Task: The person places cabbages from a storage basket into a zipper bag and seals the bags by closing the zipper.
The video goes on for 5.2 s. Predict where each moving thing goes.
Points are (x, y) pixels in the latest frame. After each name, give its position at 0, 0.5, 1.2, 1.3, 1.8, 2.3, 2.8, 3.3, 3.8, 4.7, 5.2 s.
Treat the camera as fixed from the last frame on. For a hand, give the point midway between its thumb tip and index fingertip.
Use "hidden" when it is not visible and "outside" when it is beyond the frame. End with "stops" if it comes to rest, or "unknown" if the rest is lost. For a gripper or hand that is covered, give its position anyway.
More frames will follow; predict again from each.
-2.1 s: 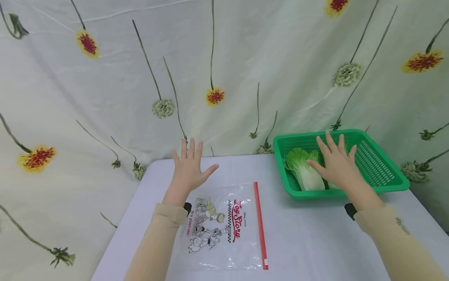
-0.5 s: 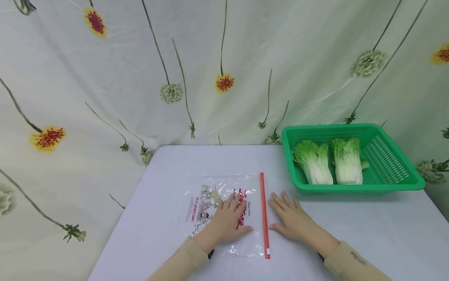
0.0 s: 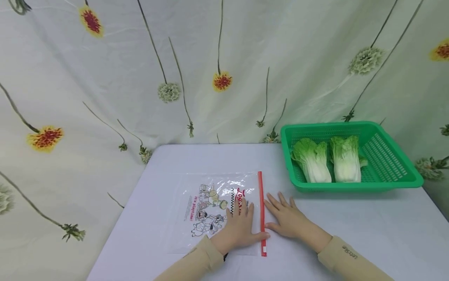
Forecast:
clear printed zipper bag with red seal: (218, 213) (218, 212) (215, 213) (214, 213) (223, 201) (230, 188) (225, 180) (229, 179) (235, 174) (246, 171) (240, 167)
left hand: (252, 217) (250, 219) (245, 228) (242, 230) (236, 222) (210, 205) (204, 183) (198, 183) (199, 174) (213, 171) (210, 169)
right hand: (256, 213) (253, 213) (248, 214) (247, 216) (256, 205) (254, 191) (243, 192) (242, 172) (245, 168) (296, 125) (343, 143)

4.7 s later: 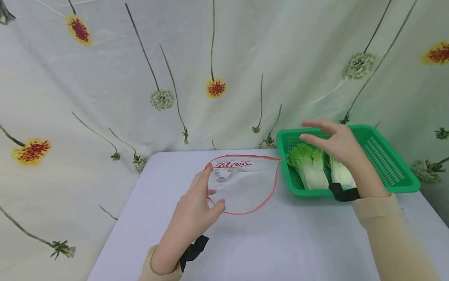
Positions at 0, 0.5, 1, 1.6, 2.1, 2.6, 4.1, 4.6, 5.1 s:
clear printed zipper bag with red seal: (241, 183) (236, 179) (235, 180) (237, 175) (239, 177) (238, 200) (234, 166) (239, 178) (249, 180)
green and white cabbage: (341, 172) (341, 172) (339, 162) (318, 145) (270, 108) (213, 171) (231, 171) (240, 187) (249, 187)
left hand: (207, 181) (205, 179) (204, 180) (204, 176) (209, 175) (214, 188) (198, 161) (206, 168) (214, 170)
right hand: (292, 132) (339, 147) (339, 163) unknown

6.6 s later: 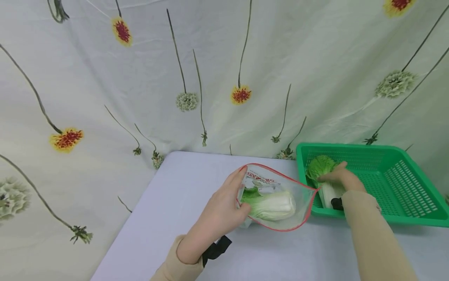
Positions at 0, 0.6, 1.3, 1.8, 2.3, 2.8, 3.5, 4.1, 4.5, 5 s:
clear printed zipper bag with red seal: (272, 199) (275, 198) (271, 201) (261, 210) (263, 213) (264, 210) (263, 204) (259, 203) (259, 209) (265, 215)
green and white cabbage: (268, 205) (272, 206) (271, 207) (261, 216) (264, 225) (264, 226) (268, 223) (264, 220) (266, 232) (271, 239)
green and white cabbage: (325, 180) (360, 159) (306, 138) (270, 185) (264, 202) (266, 207) (271, 207) (266, 204) (266, 215) (272, 219)
left hand: (235, 184) (239, 180) (239, 178) (231, 178) (228, 183) (232, 186) (228, 184) (202, 184) (198, 176) (207, 181)
right hand: (324, 168) (337, 137) (297, 129) (253, 180) (247, 195) (252, 192) (291, 191) (296, 182) (303, 179) (306, 184)

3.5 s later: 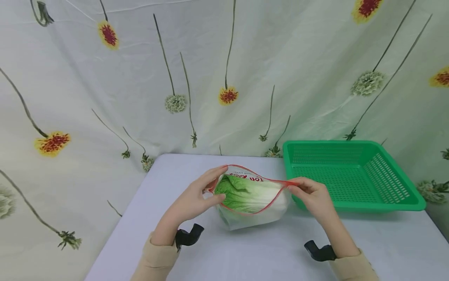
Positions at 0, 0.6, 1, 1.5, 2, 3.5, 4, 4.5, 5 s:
clear printed zipper bag with red seal: (251, 199) (247, 199) (247, 204) (253, 209) (256, 213) (264, 213) (241, 210) (242, 211) (243, 217)
green and white cabbage: (255, 217) (252, 214) (253, 225) (259, 232) (261, 235) (253, 242) (247, 231) (247, 229) (248, 234)
green and white cabbage: (249, 194) (245, 193) (245, 202) (251, 207) (254, 211) (256, 212) (241, 208) (241, 209) (242, 215)
left hand: (217, 181) (192, 183) (188, 175) (196, 180) (202, 182) (214, 180) (188, 179) (184, 184) (197, 200)
right hand: (277, 186) (282, 176) (287, 173) (291, 178) (293, 182) (215, 180) (254, 178) (280, 184) (272, 198)

